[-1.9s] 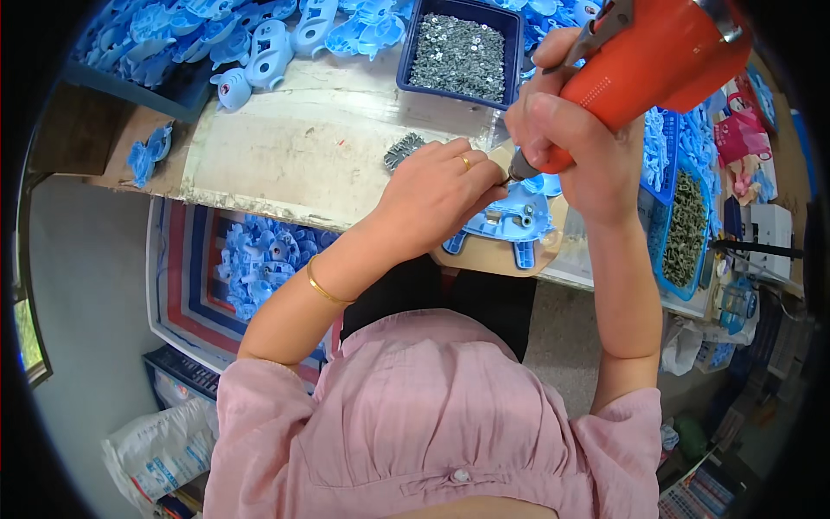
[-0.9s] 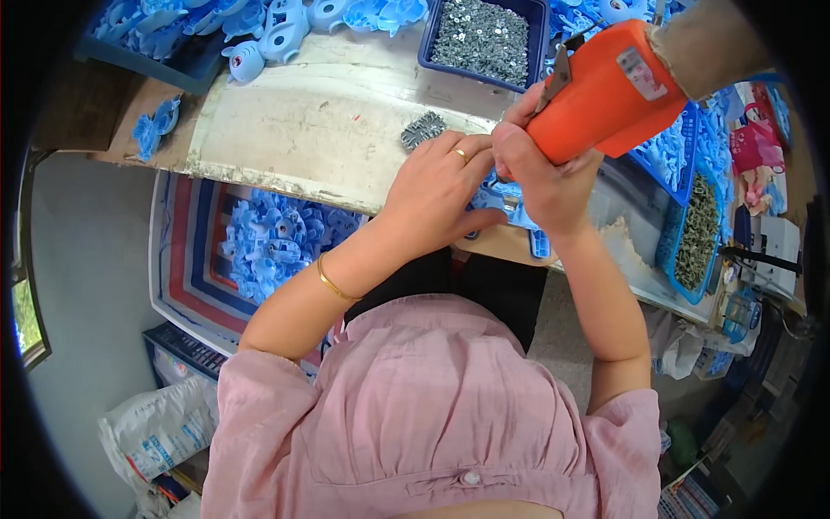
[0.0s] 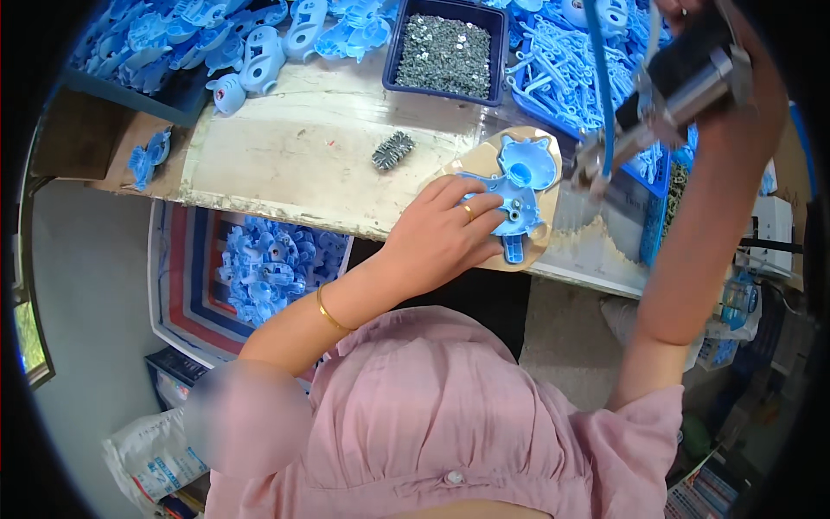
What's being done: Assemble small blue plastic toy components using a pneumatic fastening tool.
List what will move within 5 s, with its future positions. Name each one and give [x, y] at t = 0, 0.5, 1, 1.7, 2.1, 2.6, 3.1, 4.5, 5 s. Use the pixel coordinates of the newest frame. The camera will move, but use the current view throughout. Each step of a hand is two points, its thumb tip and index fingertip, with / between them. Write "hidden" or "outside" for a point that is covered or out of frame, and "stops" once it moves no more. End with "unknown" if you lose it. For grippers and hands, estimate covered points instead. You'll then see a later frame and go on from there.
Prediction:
orange electric screwdriver: [534, 15] outside outside stops
black and silver pneumatic fastening tool: hidden [654, 149] [697, 91] outside stops
blue cat-shaped toy shell: [353, 34] [353, 34] [353, 34] [353, 34] [353, 34] [353, 34] [353, 34] [353, 34] [366, 11]
beige molded jig: [499, 231] [496, 218] [496, 218] [496, 218] [503, 188] [485, 183] [489, 210] stops
blue toy leg piece: hidden hidden hidden hidden hidden [667, 74] [568, 172] [445, 228] [445, 228]
left hand: [493, 247]/[497, 219] [499, 244]/[499, 225] [494, 244]/[497, 230] [339, 287]/[331, 227] [533, 264]/[540, 239] [587, 263]/[601, 238] [559, 189]/[567, 158] [413, 181]/[427, 150] [335, 62]/[337, 51]

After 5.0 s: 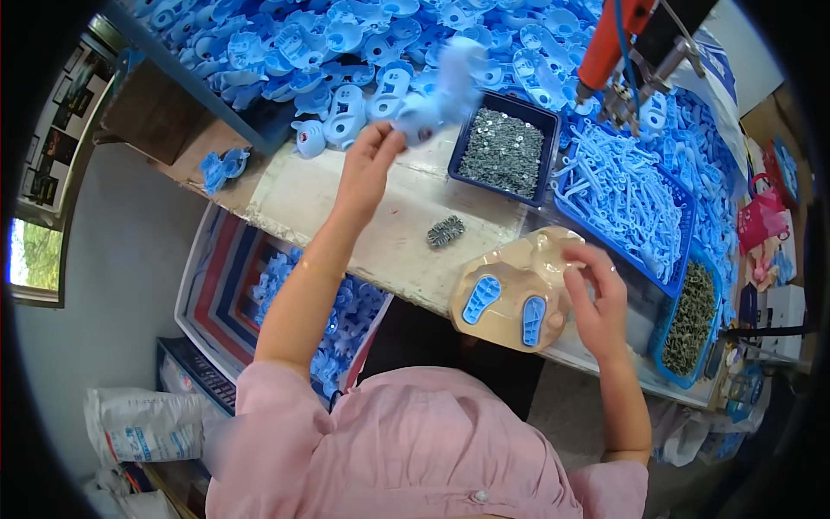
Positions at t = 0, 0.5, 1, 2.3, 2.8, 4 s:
blue cat-shaped toy shell: [441, 96] [513, 285] [523, 276] stops
thin blue plastic lever: hidden hidden hidden [572, 324] [556, 313] [546, 318]
small metal spring: hidden hidden hidden hidden [703, 286] [548, 309]
left hand: [409, 140]/[411, 129] [468, 302]/[469, 233] [475, 313]/[489, 254] [546, 331]/[574, 309] [541, 317]/[540, 306] [533, 320]/[533, 313]
right hand: [566, 273]/[567, 243] [526, 334]/[518, 311] [521, 327]/[500, 300] [613, 308]/[611, 309] [701, 283]/[702, 289] [552, 318]/[548, 306]

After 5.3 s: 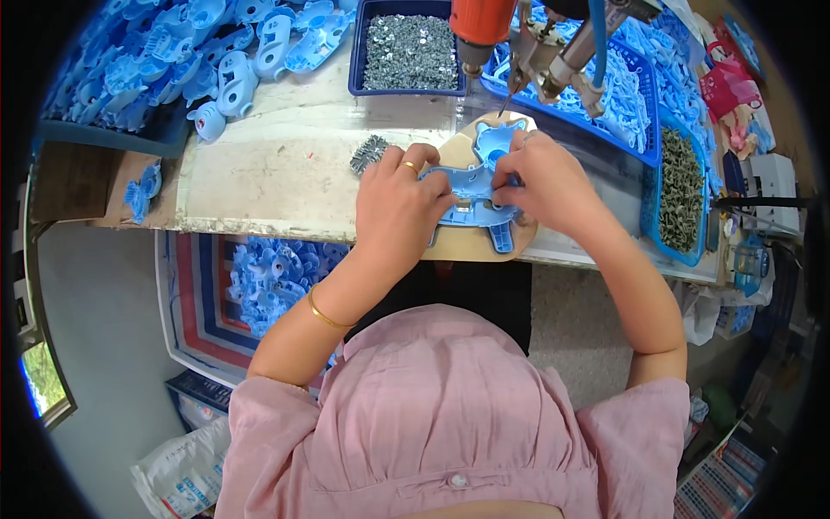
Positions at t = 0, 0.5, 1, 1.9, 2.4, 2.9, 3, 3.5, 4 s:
orange electric screwdriver: [481, 26] outside outside outside outside [569, 7] [567, 11] [569, 30] [529, 58]
left hand: [447, 200]/[439, 197] [460, 176]/[448, 163] [401, 80]/[383, 73] [420, 75]/[407, 66] [422, 72]/[412, 69] [477, 160]/[448, 155] [478, 162]/[448, 157] [474, 191]/[450, 161] [456, 219]/[436, 160]
right hand: [506, 195]/[504, 184] outside unknown

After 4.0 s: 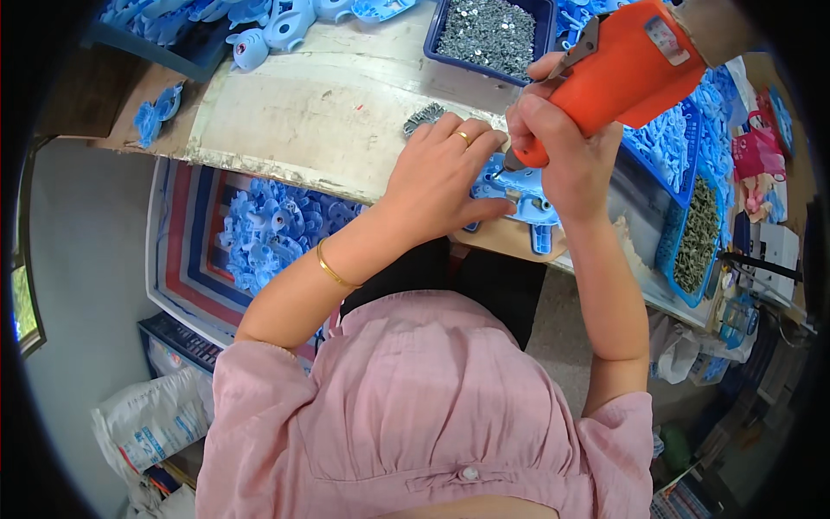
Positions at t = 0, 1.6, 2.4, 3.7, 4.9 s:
orange electric screwdriver: [620, 78] hidden outside stops
black and silver pneumatic fastening tool: hidden [719, 168] [755, 127] [633, 5] [633, 5]
blue cat-shaped toy shell: [521, 192] [539, 182] [538, 183] hidden hidden
beige molded jig: [508, 235] [508, 235] [508, 235] [508, 235] [507, 180]
blue toy leg piece: hidden hidden hidden [621, 190] [544, 233]
blue toy leg piece: hidden hidden hidden [639, 228] [575, 173]
left hand: [501, 209]/[497, 144] [524, 230]/[530, 209] [520, 229]/[523, 218] [583, 230]/[631, 203] [510, 265]/[528, 248]

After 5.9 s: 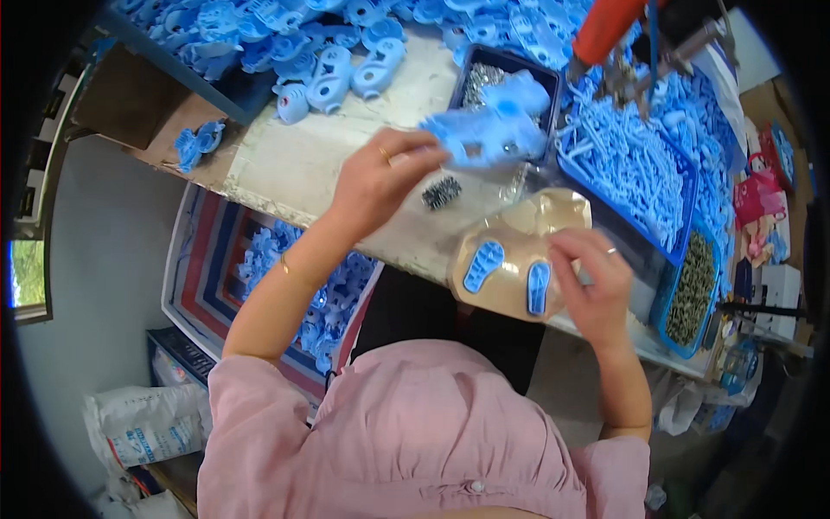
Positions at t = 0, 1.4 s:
blue cat-shaped toy shell: [490, 130] [547, 258]
left hand: [424, 170]/[443, 154] [496, 282]/[523, 239]
right hand: [557, 254]/[554, 241] [646, 198]/[654, 192]

